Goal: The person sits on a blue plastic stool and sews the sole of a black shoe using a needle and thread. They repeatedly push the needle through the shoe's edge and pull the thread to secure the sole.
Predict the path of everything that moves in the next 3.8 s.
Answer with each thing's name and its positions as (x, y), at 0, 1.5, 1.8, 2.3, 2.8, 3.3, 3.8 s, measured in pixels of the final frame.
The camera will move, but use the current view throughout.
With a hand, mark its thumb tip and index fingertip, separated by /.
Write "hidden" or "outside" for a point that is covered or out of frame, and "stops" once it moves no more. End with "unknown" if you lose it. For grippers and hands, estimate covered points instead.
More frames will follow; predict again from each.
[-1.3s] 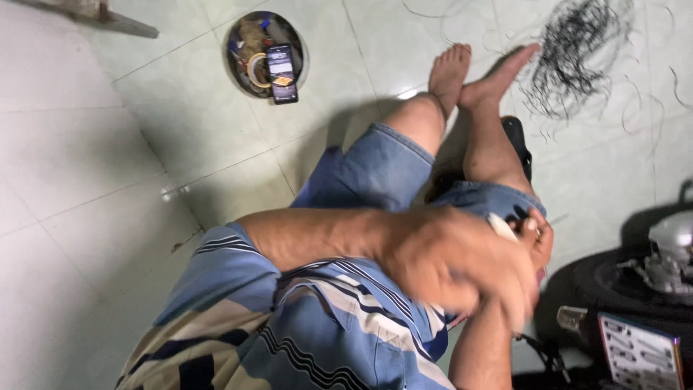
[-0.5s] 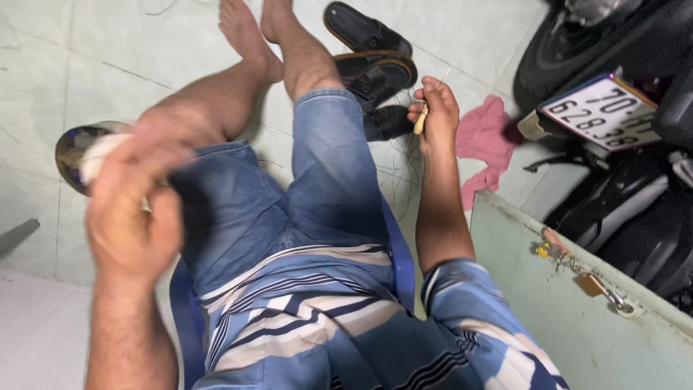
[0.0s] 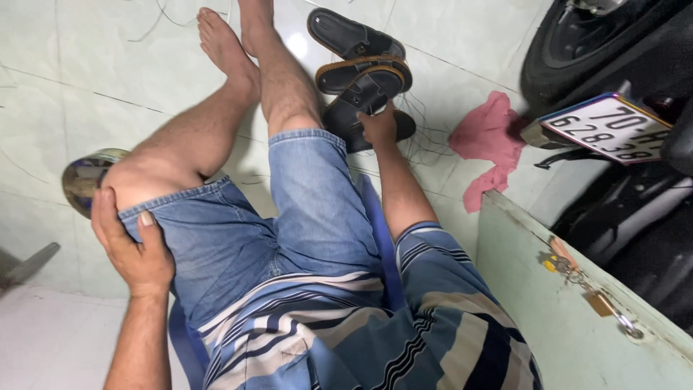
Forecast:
black sandal with tan sole: (361, 101) (166, 310) (78, 378) (101, 268) (188, 220) (291, 258) (258, 266)
sewing awl with wooden handle: hidden (330, 360) outside (325, 334) (313, 258) (326, 257) hidden
black sewing thread: hidden hidden hidden hidden hidden (172, 244) (170, 196)
left hand: (142, 217)/(107, 193) outside/(150, 326) outside outside/(19, 321) (68, 305)/(140, 209) outside/(128, 378) outside
right hand: (359, 112)/(389, 97) (292, 363)/(308, 350) outside/(328, 377) (289, 337)/(283, 322) (262, 279)/(275, 205) (300, 277)/(291, 227) (198, 237)/(238, 255)

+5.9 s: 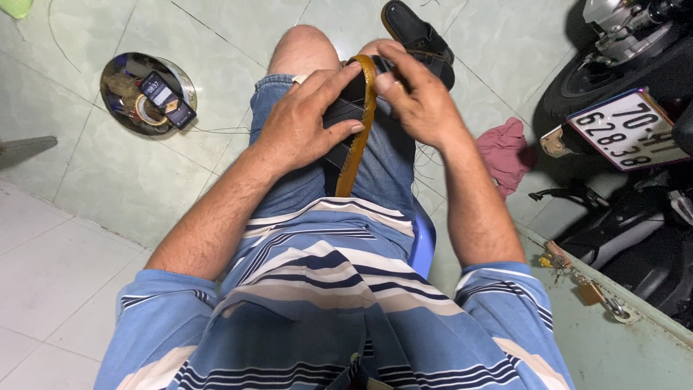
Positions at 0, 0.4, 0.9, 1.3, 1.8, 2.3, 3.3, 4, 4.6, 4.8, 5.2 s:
black sandal with tan sole: (351, 126) (356, 120) (358, 113) (363, 114) (362, 109) (361, 109) (356, 115) (352, 118) (348, 120) stops
sewing awl with wooden handle: (394, 76) (394, 94) (389, 89) (395, 87) (396, 85) (392, 84) (377, 84) (397, 82) (414, 81) (434, 105) (419, 88)
black sewing thread: (222, 130) (222, 130) (222, 130) (222, 130) (222, 130) (222, 130) (220, 122) (222, 123) (398, 104) (393, 102) (385, 91)
left hand: (359, 128)/(356, 64) (360, 124)/(365, 61) (364, 116)/(373, 54) (375, 115)/(386, 55) (373, 113)/(386, 55) (370, 115)/(382, 54) (361, 109)/(360, 93) (351, 90)/(366, 80) (357, 83)/(380, 65) (343, 77)/(359, 54) (319, 115)/(322, 69)
right hand: (381, 79)/(379, 47) (427, 113)/(396, 92) (418, 97)/(393, 85) (419, 102)/(400, 84) (413, 94)/(400, 85) (408, 90)/(393, 86) (386, 98)/(382, 81) (386, 104)/(376, 83) (447, 104)/(425, 81) (400, 121)/(402, 68) (390, 88)/(389, 91)

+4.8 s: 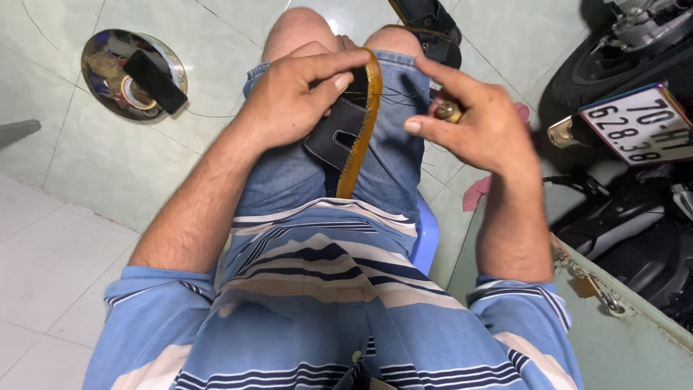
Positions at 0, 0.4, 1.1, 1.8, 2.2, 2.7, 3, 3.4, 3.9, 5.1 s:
black sandal with tan sole: (349, 124) (347, 125) (347, 125) (347, 125) (352, 130) (347, 132) (357, 139) (351, 135) (328, 146) (366, 126)
sewing awl with wooden handle: (445, 110) (431, 94) (427, 93) (423, 93) (427, 102) (397, 136) (396, 173) (410, 149) hidden (404, 116)
black sewing thread: (398, 95) (389, 86) (398, 101) (384, 93) (380, 98) (457, 184) (457, 184) (379, 138) (417, 170) (419, 162)
left hand: (348, 80)/(366, 54) (321, 118)/(324, 68) (314, 98)/(325, 85) (292, 142)/(308, 155) (365, 117)/(359, 91) (365, 138)/(348, 60) (363, 163)/(354, 112) (363, 157)/(344, 95) (89, 61)/(103, 48) (375, 121)/(389, 86)
right hand: (409, 127)/(412, 69) (400, 93)/(398, 95) (665, 46)/(653, 44) (394, 91)/(396, 91) (390, 105)/(388, 96) (368, 127)/(369, 121) (370, 160)/(372, 155) (380, 146)/(388, 153) (473, 87)/(460, 68) (421, 129)/(408, 115)

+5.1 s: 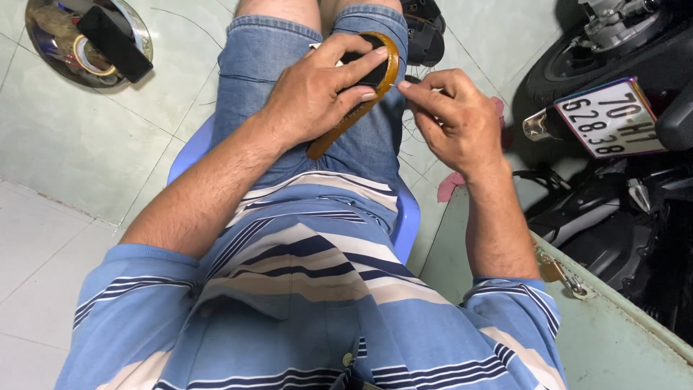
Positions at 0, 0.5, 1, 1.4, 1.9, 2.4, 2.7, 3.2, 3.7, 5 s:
black sandal with tan sole: (360, 92) (361, 93) (362, 90) (359, 86) (356, 87) (346, 87) (346, 88) (341, 93) (342, 90) (337, 96)
sewing awl with wooden handle: (398, 86) (391, 84) (393, 78) (385, 77) (374, 76) (363, 75) (363, 72) (363, 73) hidden (424, 95)
black sewing thread: (412, 135) hidden hidden hidden hidden (387, 51) (387, 49) (342, 77) (350, 73) (382, 86)
left hand: (368, 91)/(387, 50) (368, 91)/(385, 52) (376, 88)/(391, 47) (375, 85)/(387, 44) (371, 85)/(381, 43) (355, 88)/(341, 72) (352, 89)/(349, 83) (308, 75)/(306, 79) (336, 80)/(339, 56) (356, 83)/(371, 51)
right hand: (415, 101)/(404, 83) (414, 101)/(396, 84) (413, 102)/(398, 74) (411, 88)/(395, 75) (402, 82)/(390, 73) (377, 95)/(373, 74) (379, 98)/(373, 70) (377, 98)/(369, 71) (375, 100)/(370, 76) (391, 84)/(409, 109)

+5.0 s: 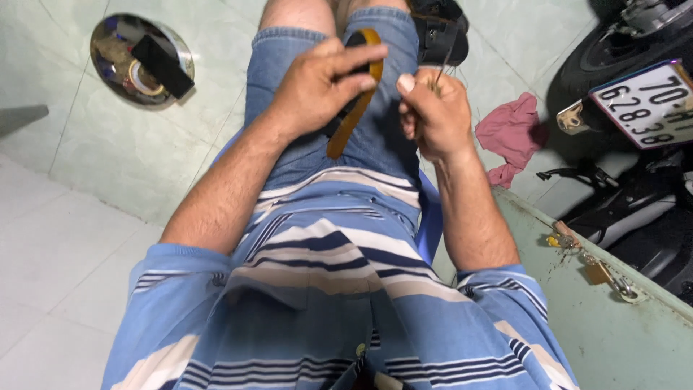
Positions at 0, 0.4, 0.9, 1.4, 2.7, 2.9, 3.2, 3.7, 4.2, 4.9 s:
black sandal with tan sole: (353, 95) (343, 94) (340, 94) (340, 94) (348, 93) (348, 93) (344, 91) (338, 95) (358, 97) (369, 91)
sewing awl with wooden handle: (435, 87) (427, 84) (380, 102) (645, 87) (417, 78) (417, 78) (427, 88) (490, 50) (449, 62) (397, 76)
black sewing thread: (394, 82) (371, 75) (341, 95) (412, 99) (344, 82) (376, 74) (383, 88) (430, 104) (429, 154) hidden
left hand: (370, 81)/(382, 49) (326, 90)/(327, 33) (335, 105)/(338, 48) (300, 100)/(306, 92) (358, 104)/(349, 64) (347, 73)/(361, 60) (342, 88)/(340, 38) (73, 38)/(66, 22) (377, 100)/(378, 49) (382, 94)/(384, 43)
right hand: (402, 79)/(422, 102) (394, 82)/(381, 83) (344, 97)/(344, 80) outside (389, 78)/(378, 72) (389, 75)/(381, 73) (393, 87)/(401, 98) (492, 57)/(474, 37) (428, 92)/(410, 65) (430, 89)/(404, 74)

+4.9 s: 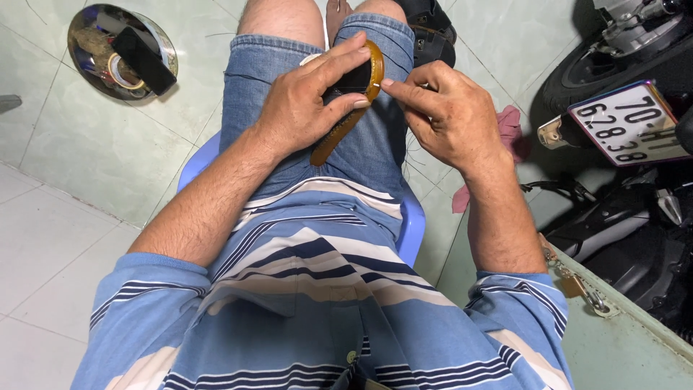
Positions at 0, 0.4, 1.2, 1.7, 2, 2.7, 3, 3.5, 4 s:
black sandal with tan sole: (351, 97) (357, 95) (370, 77) (349, 81) (352, 83) (341, 102) stops
sewing awl with wooden handle: (380, 85) (387, 83) (375, 83) (366, 83) (367, 83) hidden hidden hidden (404, 101)
black sewing thread: hidden hidden hidden (373, 44) (383, 44) (387, 52) (387, 53) hidden hidden
left hand: (364, 101)/(367, 51) (377, 102)/(376, 49) (387, 96)/(387, 55) (358, 99)/(353, 88) (355, 99)/(354, 87) (343, 92)/(351, 89) (341, 78)/(343, 59) (354, 75)/(381, 51) (340, 101)/(366, 65)
right hand: (413, 99)/(386, 83) (416, 104)/(393, 80) (406, 85)/(392, 76) (383, 98)/(376, 83) (381, 98)/(374, 83) (376, 96)/(371, 80) (378, 102)/(371, 82) (443, 120)/(414, 89) (374, 101)/(374, 99)

